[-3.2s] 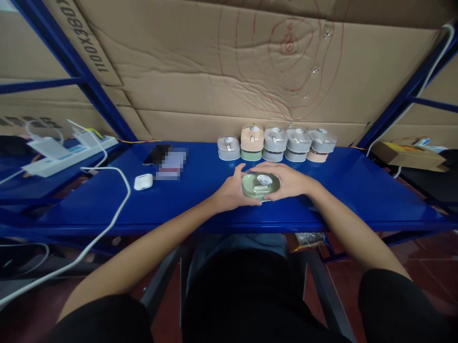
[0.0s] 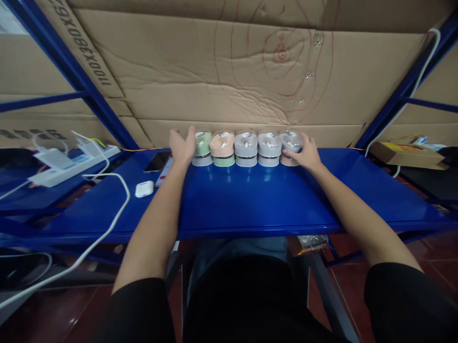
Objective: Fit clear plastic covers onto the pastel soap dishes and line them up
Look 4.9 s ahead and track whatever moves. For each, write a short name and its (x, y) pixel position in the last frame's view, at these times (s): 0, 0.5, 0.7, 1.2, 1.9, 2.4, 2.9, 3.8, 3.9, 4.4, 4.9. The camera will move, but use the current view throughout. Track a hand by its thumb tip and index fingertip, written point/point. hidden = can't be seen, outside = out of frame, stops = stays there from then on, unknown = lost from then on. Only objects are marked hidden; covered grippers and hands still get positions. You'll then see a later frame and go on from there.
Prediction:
grey soap dish: (291, 143) (301, 126) (268, 162) (263, 185) (235, 170) (231, 171) (271, 187) (263, 188) (263, 188) (248, 180) (242, 173)
peach soap dish: (289, 159) (289, 159) (289, 159) (289, 159) (289, 159) (289, 159) (289, 159) (289, 159) (289, 159) (289, 156) (299, 171)
clear plastic cover: (291, 139) (303, 122) (268, 157) (263, 179) (291, 174) (291, 173) (292, 153) (262, 182) (263, 183) (248, 175) (242, 169)
clear plastic cover: hidden (291, 150) (291, 150) (291, 150) (291, 150) (291, 150) (291, 150) (291, 150) (291, 150) (289, 152) (298, 166)
left hand: (197, 124)/(190, 128) (252, 165)/(247, 153) (254, 184)/(249, 151) (264, 201)/(262, 165) (235, 175)/(230, 175) (231, 182)/(228, 167) (268, 204)/(271, 186) (262, 205)/(258, 164) (263, 206)/(259, 167) (249, 193)/(246, 162) (264, 196)/(255, 199)
right hand: (283, 152)/(298, 133) (295, 139)/(307, 118) (279, 174)/(272, 146) (266, 196)/(256, 166) (293, 190)/(284, 169) (289, 184)/(285, 166) (283, 168)/(286, 143) (263, 198)/(250, 172) (261, 199)/(250, 174) (283, 159)/(285, 147) (286, 176)/(296, 161)

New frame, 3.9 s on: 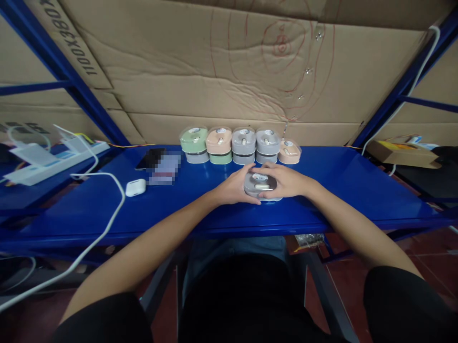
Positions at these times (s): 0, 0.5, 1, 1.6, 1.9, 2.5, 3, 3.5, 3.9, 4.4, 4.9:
grey soap dish: (262, 187) (246, 178) (240, 171) (240, 171) (240, 171) (240, 171) (240, 171) (240, 171) (240, 171) (244, 168) (245, 171)
peach soap dish: (289, 152) (288, 153) (298, 169) (269, 198) (270, 194) (263, 168) (250, 164) (273, 197) (272, 193) (266, 193) (277, 188)
clear plastic cover: (261, 181) (246, 173) (240, 167) (240, 167) (240, 167) (240, 167) (240, 167) (240, 167) (240, 167) (244, 165) (245, 166)
clear plastic cover: (289, 148) (288, 150) (297, 164) (290, 161) (294, 167) (295, 166) (295, 169) (295, 168) (277, 175) (265, 188) (277, 183)
left hand: (261, 204)/(257, 165) (247, 191)/(243, 160) (263, 194)/(253, 197) (268, 216)/(267, 172) (262, 209)/(273, 196) (256, 183)/(257, 178) (250, 178)/(248, 168) (259, 214)/(272, 195) (265, 215)/(264, 170) (236, 164)/(232, 159) (240, 169)/(235, 162)
right hand: (259, 198)/(247, 172) (282, 157)/(283, 145) (284, 175)/(294, 159) (278, 178)/(277, 157) (285, 175)/(290, 165) (285, 177)/(291, 164) (288, 182)/(291, 166) (286, 179)/(291, 165) (275, 196)/(264, 168) (256, 205)/(253, 177) (277, 204)/(263, 168)

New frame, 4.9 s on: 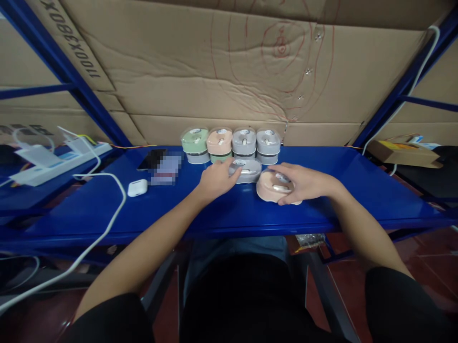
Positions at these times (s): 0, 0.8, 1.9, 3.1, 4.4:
grey soap dish: (245, 171) (271, 193) (288, 156) hidden (289, 156)
peach soap dish: (277, 188) (275, 177) (289, 142) hidden (290, 142)
grey soap dish: (268, 142) (268, 142) (268, 142) (278, 142) (256, 174)
clear plastic cover: (278, 183) (275, 171) (289, 137) hidden (291, 137)
clear plastic cover: (268, 137) (268, 137) (268, 137) (278, 137) (288, 167)
left hand: (241, 169)/(235, 162) (269, 195)/(259, 177) (266, 194)/(268, 184) (255, 170)/(251, 159) (252, 181)/(251, 178)
right hand: (277, 204)/(263, 168) (273, 193)/(274, 160) (278, 157)/(297, 135) (279, 156)/(278, 130) (279, 172)/(282, 167)

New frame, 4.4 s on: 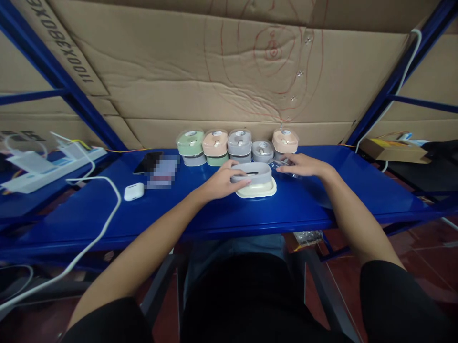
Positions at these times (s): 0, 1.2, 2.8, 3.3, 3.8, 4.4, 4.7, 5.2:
grey soap dish: (252, 174) (259, 183) (312, 153) (311, 153) (307, 152) stops
grey soap dish: (263, 152) (263, 152) (263, 152) (263, 152) (259, 161) (255, 179) (252, 186) (252, 184)
clear plastic cover: (284, 167) (259, 174) (312, 148) (311, 148) stops
clear plastic cover: (263, 148) (263, 148) (263, 148) (263, 148) (263, 157) (257, 175) (256, 180) (255, 180)
left hand: (249, 181)/(248, 179) (258, 201)/(247, 156) (254, 187)/(245, 159) (254, 189)/(247, 162) (253, 187)/(244, 160) (254, 194)/(244, 157) (254, 202)/(255, 170) (255, 200)/(254, 168)
right hand: (275, 172)/(278, 166) (258, 190)/(250, 162) (315, 141)/(315, 147) (281, 143)/(279, 137) (258, 162)/(266, 155) (255, 173)/(256, 160) (289, 162)/(291, 131) (277, 159)/(287, 135)

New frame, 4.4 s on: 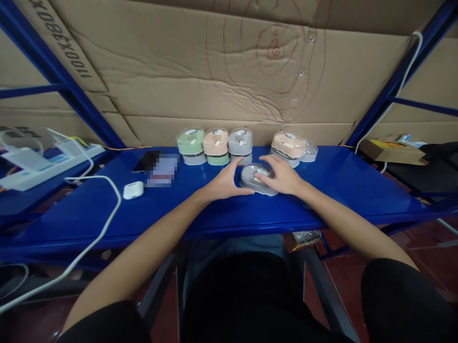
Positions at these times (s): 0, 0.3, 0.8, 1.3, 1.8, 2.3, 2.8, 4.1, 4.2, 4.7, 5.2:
grey soap dish: (258, 179) (256, 186) (256, 184) (255, 184) (252, 180) (232, 170) (256, 182) (316, 135) (311, 139) stops
clear plastic cover: (258, 174) (256, 180) (256, 180) (255, 179) (273, 157) (279, 167) (280, 155) (316, 130) (311, 134) stops
left hand: (255, 193)/(245, 157) (255, 201)/(256, 169) (255, 200)/(255, 168) (252, 202)/(251, 162) (251, 194)/(252, 177) (231, 180)/(225, 176) (254, 195)/(254, 180) (253, 188)/(248, 162) (253, 188)/(247, 163) (253, 189)/(248, 165) (243, 171)/(242, 171)
right hand: (256, 173)/(256, 160) (289, 162)/(291, 131) (277, 159)/(287, 135) (267, 150)/(271, 134) (264, 167)/(267, 153) (273, 179)/(277, 164) (273, 166)/(277, 151) (309, 130)/(322, 128) (303, 132)/(316, 134) (288, 126)/(294, 117) (245, 156)/(238, 138)

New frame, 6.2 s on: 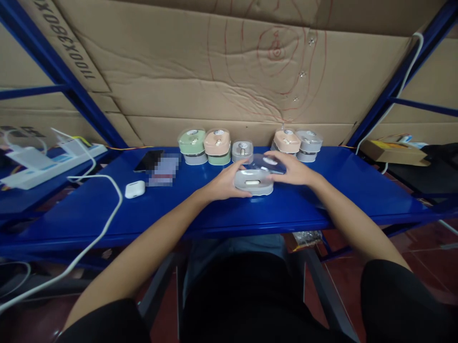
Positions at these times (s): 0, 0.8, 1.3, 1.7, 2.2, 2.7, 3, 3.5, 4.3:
grey soap dish: (254, 183) (234, 169) (257, 185) (261, 186) (259, 183) (257, 181) (263, 180) (265, 158) (264, 151)
grey soap dish: (243, 152) (243, 152) (243, 152) (243, 152) (243, 152) (243, 152) (243, 152) (243, 153) (251, 180)
clear plastic cover: (268, 164) (278, 168) (274, 154) (262, 170) (259, 178) (257, 177) (262, 175) (265, 153) (264, 148)
clear plastic cover: (243, 148) (243, 148) (243, 148) (243, 148) (243, 148) (243, 148) (243, 148) (243, 149) (250, 174)
left hand: (253, 197)/(254, 165) (236, 178)/(227, 175) (254, 201)/(256, 178) (254, 200)/(252, 160) (254, 198)/(250, 160) (256, 195)/(253, 165) (252, 185)/(250, 164) (250, 171)/(252, 151) (250, 197)/(247, 160)
right hand: (265, 179)/(261, 157) (275, 180)/(273, 163) (270, 166)/(270, 148) (260, 185)/(256, 157) (256, 193)/(253, 168) (253, 192)/(257, 167) (266, 197)/(259, 168) (268, 166)/(269, 151) (246, 193)/(242, 160)

